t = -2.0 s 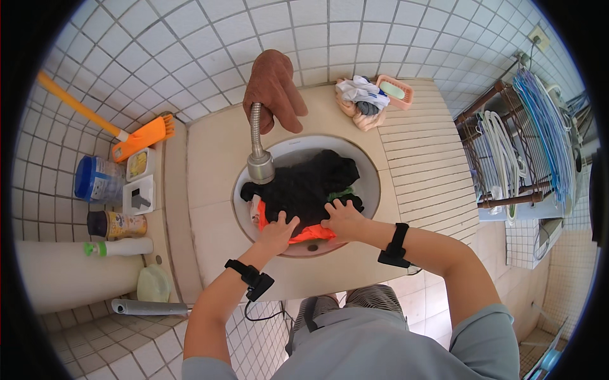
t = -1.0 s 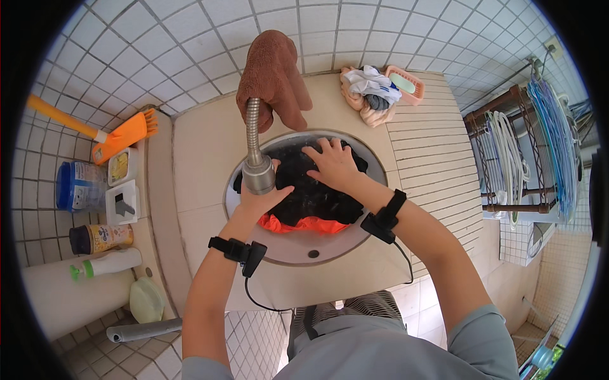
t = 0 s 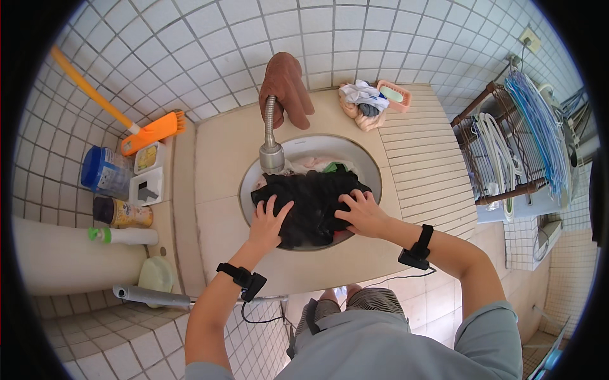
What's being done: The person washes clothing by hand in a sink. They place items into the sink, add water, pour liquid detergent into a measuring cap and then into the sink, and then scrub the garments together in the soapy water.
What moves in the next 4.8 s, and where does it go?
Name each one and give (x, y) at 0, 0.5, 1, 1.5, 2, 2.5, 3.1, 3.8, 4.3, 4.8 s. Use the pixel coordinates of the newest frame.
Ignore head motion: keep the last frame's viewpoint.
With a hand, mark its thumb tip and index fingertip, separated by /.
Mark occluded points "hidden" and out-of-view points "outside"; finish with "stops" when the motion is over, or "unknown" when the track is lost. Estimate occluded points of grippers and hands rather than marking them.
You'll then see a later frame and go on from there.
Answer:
black garment: (309, 203) (310, 195) (309, 196) (309, 195) (313, 193) (312, 193) (311, 198) (319, 196) (320, 204) (317, 208)
pale pink garment: (303, 167) (303, 167) (303, 167) (303, 167) (303, 167) (303, 167) (303, 167) (303, 167) (303, 167) (302, 151)
bright orange garment: (319, 218) (319, 218) (319, 218) (319, 218) (319, 218) (319, 218) (319, 218) (286, 177) (301, 237) (301, 237)
left hand: (277, 232)/(290, 203) (285, 216)/(298, 184) (287, 198)/(286, 174) (270, 196)/(278, 182) (298, 212)/(286, 196) (308, 206)/(291, 189) (297, 194)/(269, 174) (278, 199)/(282, 185) (301, 208)/(287, 175) (291, 195)/(281, 173)
right hand: (349, 229)/(339, 215) (334, 213)/(322, 187) (319, 186)/(315, 168) (329, 181)/(332, 170) (334, 204)/(333, 171) (327, 203)/(316, 176) (321, 175)/(327, 160) (348, 203)/(337, 181) (323, 195)/(310, 164) (317, 184)/(316, 166)

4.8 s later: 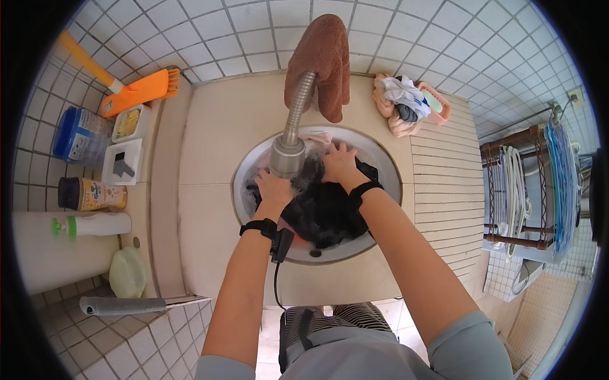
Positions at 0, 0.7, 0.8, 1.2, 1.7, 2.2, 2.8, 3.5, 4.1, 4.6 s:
black garment: (319, 207) (317, 231) (317, 232) (320, 226) (315, 216) (317, 211) (323, 198) (319, 189) (330, 187) (332, 198)
pale pink garment: (316, 141) (313, 189) (312, 191) (319, 179) (316, 159) (312, 154) stops
bright orange garment: (298, 239) (279, 196) (282, 201) (284, 182) hidden hidden (275, 182) stops
left hand: (292, 187)/(285, 160) (283, 225)/(279, 204) (278, 229)/(279, 209) (290, 211)/(292, 171) (301, 176)/(300, 159) (292, 188)/(283, 160) (306, 232)/(294, 183) (297, 211)/(294, 175) (314, 220)/(314, 205) (351, 217)/(339, 187)
right hand: (324, 181)/(327, 159) (347, 225)/(331, 203) (354, 226)/(336, 206) (356, 219)/(335, 211) (336, 198)/(316, 184) (334, 194)/(319, 173) (332, 232)/(330, 192) (332, 212)/(328, 184) (361, 211)/(366, 192) (371, 191)/(377, 173)

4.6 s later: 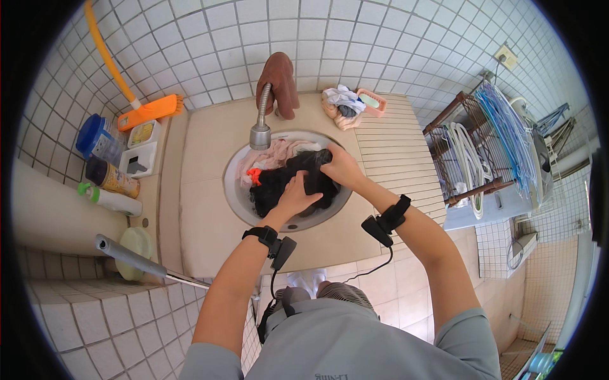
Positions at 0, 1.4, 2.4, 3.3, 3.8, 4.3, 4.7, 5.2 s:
black garment: (300, 177) (302, 181) (296, 179) (302, 155) (319, 159) (292, 186) (271, 197) (254, 185)
pale pink garment: (278, 154) (278, 154) (278, 154) (278, 154) (278, 154) (278, 154) (279, 157) (292, 166)
left hand: (318, 192)/(305, 171) (268, 168)/(269, 159) (259, 160)/(261, 155) (271, 122)/(284, 119) (333, 193)/(317, 163) (273, 202)/(279, 196) (256, 212)/(260, 204) (253, 197)/(256, 188)
right hand: (325, 163)/(328, 151) (322, 185)/(315, 155) (330, 152)/(327, 144) (305, 117)/(303, 91) (324, 130)/(319, 127) (312, 144)/(318, 146) (295, 167)/(294, 141) (307, 194)/(294, 183)

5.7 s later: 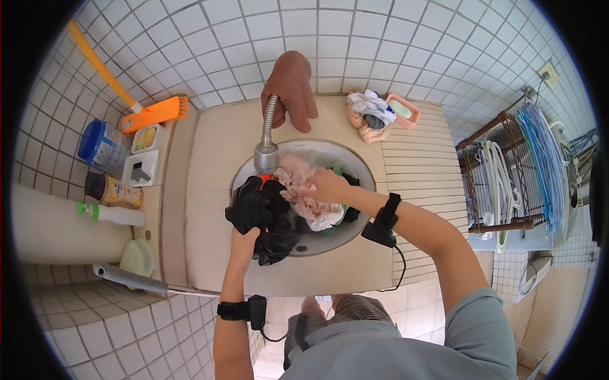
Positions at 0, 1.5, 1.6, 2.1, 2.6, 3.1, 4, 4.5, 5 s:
black garment: (259, 214) (311, 183) (309, 184) (303, 202) (300, 195) (307, 207) (306, 210) (302, 205) (333, 197)
pale pink garment: (306, 190) (331, 216) stops
green garment: (339, 175) (273, 171) stops
left hand: (257, 227)/(262, 215) (319, 210)/(291, 191) (321, 212)/(292, 190) (315, 232)/(285, 205) (317, 228)/(288, 205) (318, 232)/(292, 207) (327, 227)/(300, 202) (319, 223)/(303, 206) (322, 228)/(295, 203)
right hand: (306, 205)/(304, 178) (326, 182)/(329, 169) (321, 172)/(328, 159) (292, 187)/(292, 164) (299, 199)/(298, 182) (295, 186)/(296, 173) (303, 182)/(305, 172) (297, 218)/(302, 201) (293, 183)/(294, 172)

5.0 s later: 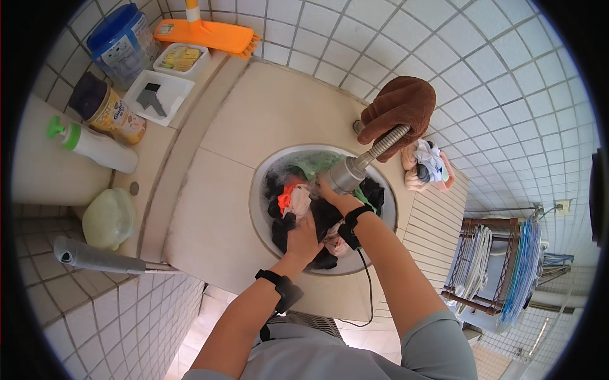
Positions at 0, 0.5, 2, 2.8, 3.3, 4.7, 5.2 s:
black garment: (324, 217) (301, 212) (293, 220) (295, 222) (298, 216) (302, 221) (298, 211)
left hand: (303, 244)/(285, 211) (301, 241)/(290, 219) (304, 239)/(287, 208) (298, 242)/(282, 209) (293, 238)/(290, 232) (302, 240)/(287, 206) (298, 236)/(291, 221)
right hand: (285, 188)/(289, 176) (293, 232)/(298, 212) (298, 191)/(300, 183) (291, 189)/(291, 180) (291, 224)/(296, 213) (297, 186)/(301, 178) (294, 220)/(295, 209)

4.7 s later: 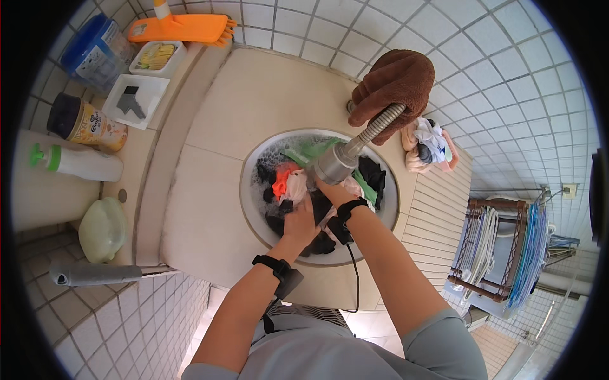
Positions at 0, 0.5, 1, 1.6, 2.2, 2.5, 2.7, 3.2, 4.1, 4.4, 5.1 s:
black garment: (320, 207) (316, 197) (325, 199) (350, 218) (349, 217) (338, 218) (328, 200) (320, 205) (326, 201) (318, 200) (326, 203)
left hand: (319, 226)/(305, 190) (315, 222)/(309, 207) (318, 224)/(304, 190) (349, 203)/(369, 205) (387, 224)/(386, 217) (361, 259)/(359, 241) (335, 240)/(329, 226) (322, 236)/(312, 206) (319, 226)/(311, 203) (306, 212)/(294, 197) (315, 208)/(310, 193)
right hand: (316, 171)/(319, 162) (311, 206)/(313, 195) (313, 167)/(316, 162) (390, 212)/(392, 202) (409, 219)/(395, 223) (343, 196)/(338, 192) (338, 176)/(337, 154) (306, 184)/(304, 158) (316, 160)/(322, 145) (326, 187)/(333, 159) (326, 168)/(328, 164)

